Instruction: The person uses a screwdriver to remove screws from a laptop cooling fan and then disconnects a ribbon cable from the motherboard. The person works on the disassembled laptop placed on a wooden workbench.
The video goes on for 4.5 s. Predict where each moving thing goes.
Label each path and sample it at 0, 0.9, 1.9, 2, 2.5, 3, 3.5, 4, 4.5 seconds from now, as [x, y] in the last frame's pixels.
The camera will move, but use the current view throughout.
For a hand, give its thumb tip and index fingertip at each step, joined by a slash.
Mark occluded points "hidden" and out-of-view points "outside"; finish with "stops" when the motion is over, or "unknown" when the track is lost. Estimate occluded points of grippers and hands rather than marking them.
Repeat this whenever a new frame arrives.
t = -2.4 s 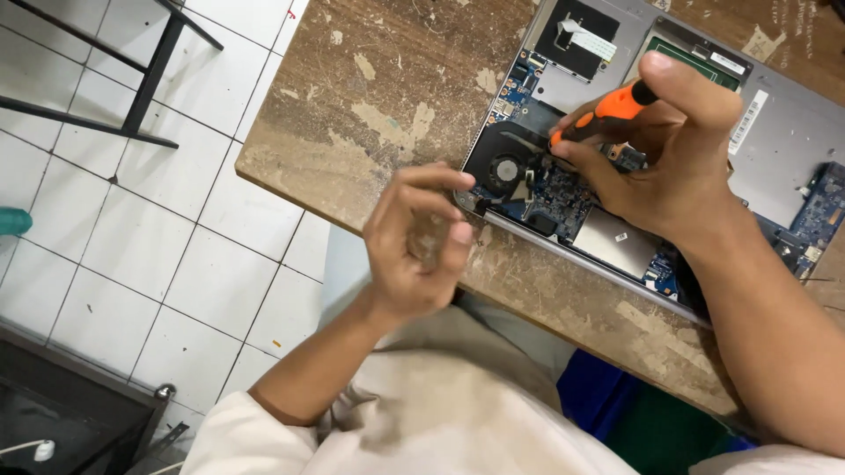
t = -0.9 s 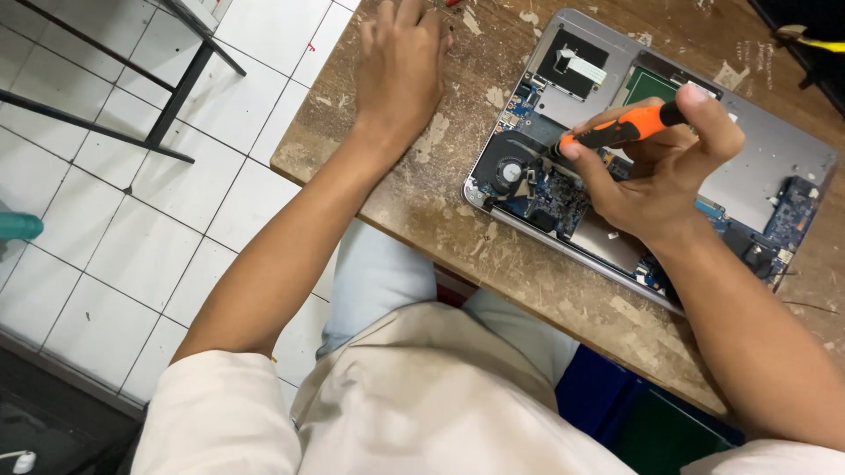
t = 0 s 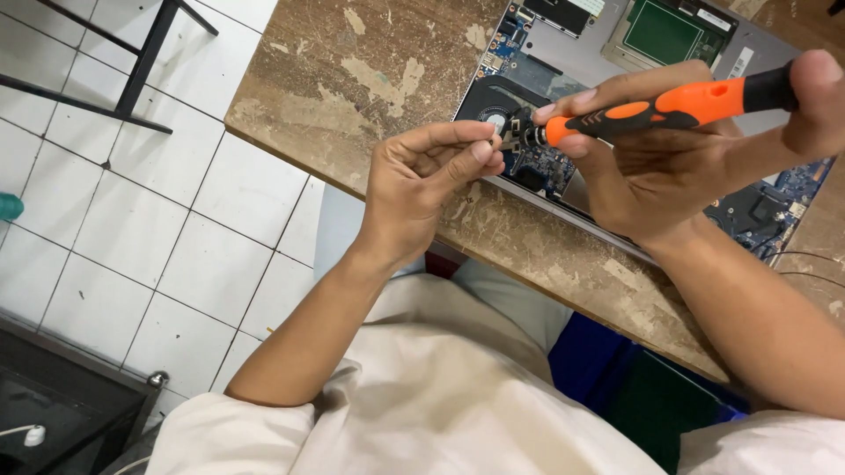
orange and black screwdriver: [660, 110] [658, 110] [642, 100] [640, 104] [635, 101] [599, 107] [599, 108] [739, 4] [695, 23]
left hand: [488, 154]/[490, 131] [491, 169]/[499, 141] [498, 168]/[502, 144] [500, 168]/[502, 143] [496, 174]/[499, 151] [486, 167]/[489, 150] [498, 172]/[499, 156] [505, 194]/[499, 124] [479, 190]/[457, 185]
right hand: [566, 124]/[784, 96] [571, 132]/[722, 95] [559, 145]/[743, 70] [557, 152]/[746, 74] [565, 151]/[764, 40] [553, 147]/[698, 31] [548, 145]/[695, 16] [646, 43]/outside [621, 64]/outside

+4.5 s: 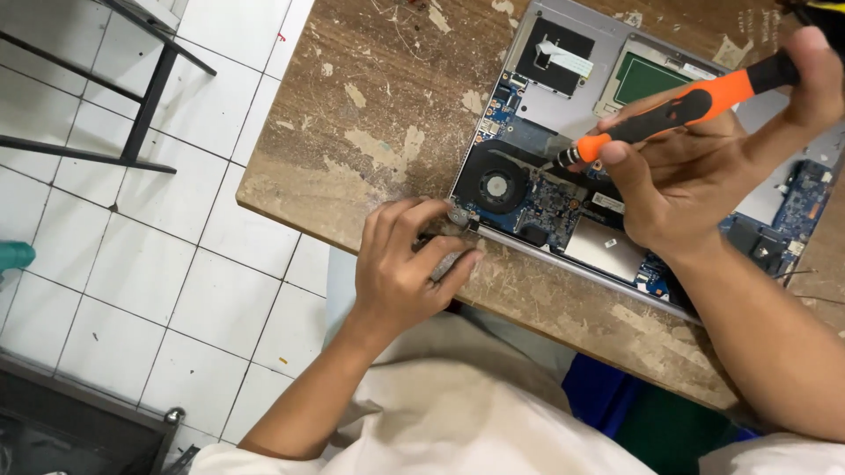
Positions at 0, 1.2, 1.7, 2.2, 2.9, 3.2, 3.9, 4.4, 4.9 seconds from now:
orange and black screwdriver: [676, 113] [565, 158] [578, 185] [553, 194] [499, 193] [473, 182] [470, 197] [471, 192] [480, 188]
left hand: [481, 250]/[460, 245] [471, 226]/[443, 253] [456, 211]/[447, 195] [456, 209]/[452, 212] [457, 207]/[451, 220] [460, 215]/[451, 222] [460, 225]/[430, 218] stops
right hand: [610, 137]/[800, 63] [540, 192]/[607, 123] [532, 193]/[523, 170] [551, 196]/[508, 187] [521, 192]/[468, 201] [484, 203]/[476, 156] [457, 227]/[480, 170] [477, 208]/[467, 154] [458, 216]/[494, 151]

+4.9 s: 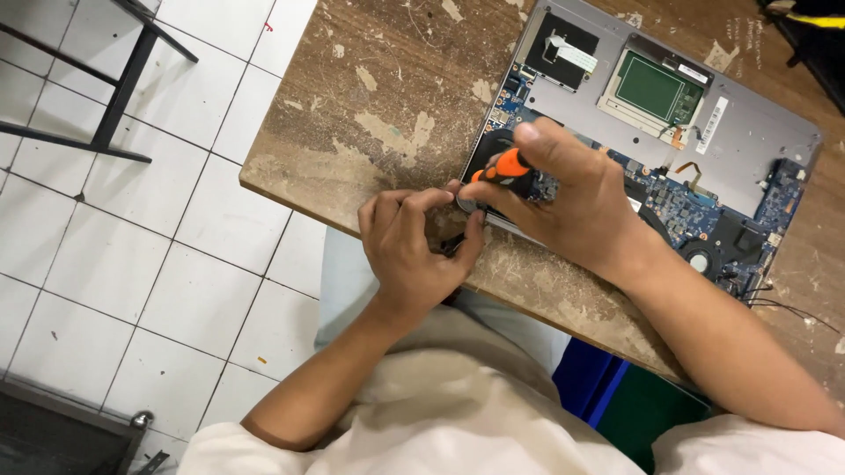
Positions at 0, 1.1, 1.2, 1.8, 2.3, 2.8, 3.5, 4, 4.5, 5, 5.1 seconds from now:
orange and black screwdriver: [502, 166] [494, 158] [500, 162] [491, 161] [506, 159] [636, 63] [604, 81] [607, 79] [597, 99] [604, 100] [623, 101]
left hand: [476, 212]/[446, 197] [477, 210]/[450, 195] [475, 208]/[449, 200] [476, 210]/[451, 194] [476, 208]/[449, 202] [480, 211]/[479, 199] [484, 212]/[491, 201] [483, 212]/[491, 198] [452, 70]/[431, 45] [440, 17]/[432, 9] [443, 19]/[431, 9]
right hand: [473, 197]/[525, 125] [492, 181]/[507, 126] [473, 188]/[508, 123] [492, 180]/[506, 125] [472, 188]/[529, 122] [573, 80]/[703, 10] [570, 87]/[701, 18] [561, 96]/[670, 30] [548, 119]/[636, 46] [554, 120]/[646, 49] [567, 117]/[670, 59]

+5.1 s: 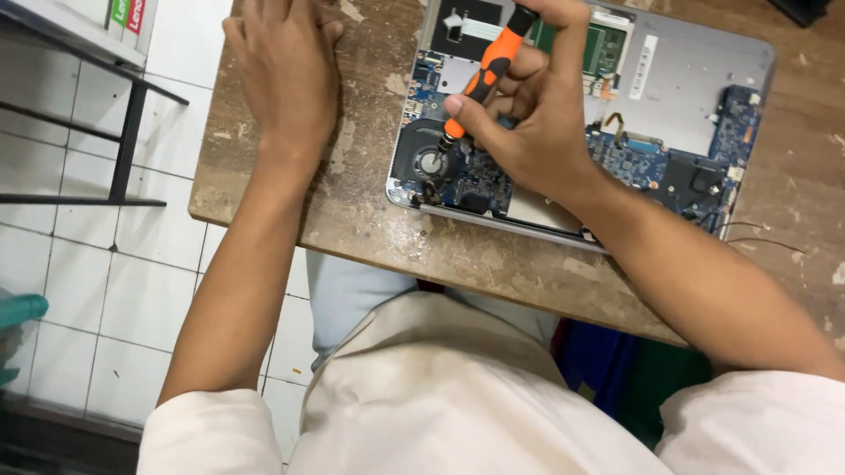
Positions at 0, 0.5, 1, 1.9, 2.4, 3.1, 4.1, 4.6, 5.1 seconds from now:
orange and black screwdriver: [488, 73] [840, 243] [756, 347] [752, 356] [837, 264] [740, 195] [689, 194] [697, 201] [713, 190]
left hand: [340, 24]/[322, 18] [576, 273]/[560, 257] [638, 307]/[626, 289] [634, 298]/[617, 284] [654, 277]/[653, 254] [629, 264]/[639, 225] [613, 177]/[647, 157] [732, 221]/[793, 155] [747, 212]/[813, 160]
right hand: [448, 99]/[510, 23] [685, 202]/outside [704, 321]/outside [708, 345]/[807, 377] [748, 255]/outside [682, 204]/[812, 178] [646, 205]/[739, 171] [677, 212]/[760, 173] [697, 211]/[763, 173]

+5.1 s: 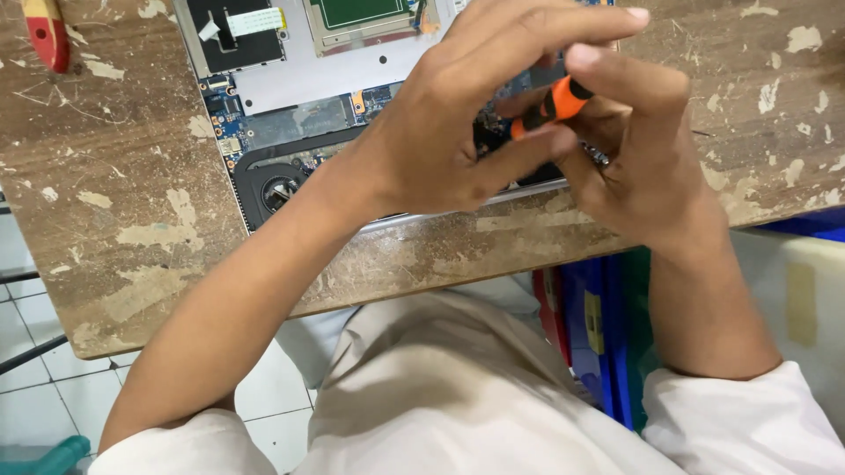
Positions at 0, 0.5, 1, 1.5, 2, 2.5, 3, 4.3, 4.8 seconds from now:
orange and black screwdriver: [552, 106] [575, 100] [576, 106] [572, 103] [574, 81] [555, 109] [518, 68] [463, 52] [461, 65]
left hand: [578, 131]/[625, 34] [576, 103]/[653, 30] [564, 89]/[642, 26] [574, 102]/[641, 64] [596, 103]/[591, 76] [500, 112]/[532, 34] [463, 203]/[464, 115] [416, 93]/[435, 69] [420, 100]/[432, 61]
right hand: [556, 129]/[584, 70] [544, 133]/[602, 78] [550, 131]/[602, 59] [541, 120]/[578, 63] [528, 119]/[604, 51] [508, 135]/[576, 68] [467, 108]/[515, 32] [453, 92]/[440, 23] [455, 112]/[452, 33]

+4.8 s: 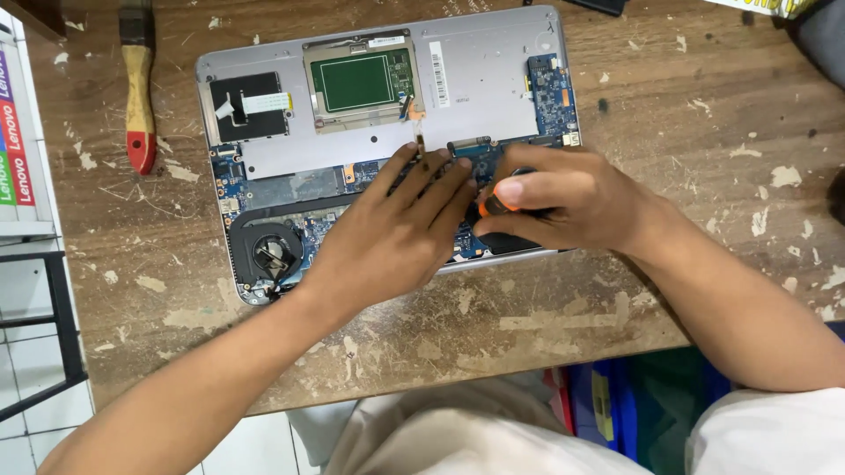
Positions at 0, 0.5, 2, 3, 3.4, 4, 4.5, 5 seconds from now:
orange and black screwdriver: [499, 201] [503, 203] [529, 177] [569, 152] [663, 35] [539, 198] [527, 221] [523, 200]
opened silver laptop: [393, 156] [393, 156] [393, 156] [393, 156] [393, 154] [402, 192] stops
left hand: [458, 218]/[470, 186] [438, 216]/[459, 216] [460, 226]/[461, 244] [463, 218]/[455, 237] [452, 197]/[435, 144] [472, 246]/[445, 206] [473, 248]/[459, 209] [471, 246]/[461, 200]
right hand: [488, 229]/[499, 189] [496, 236]/[506, 195] [494, 213]/[557, 152] [512, 183]/[623, 130] [619, 58]/[633, 38] [514, 193]/[499, 182] [514, 209]/[501, 208] [502, 196]/[500, 189]

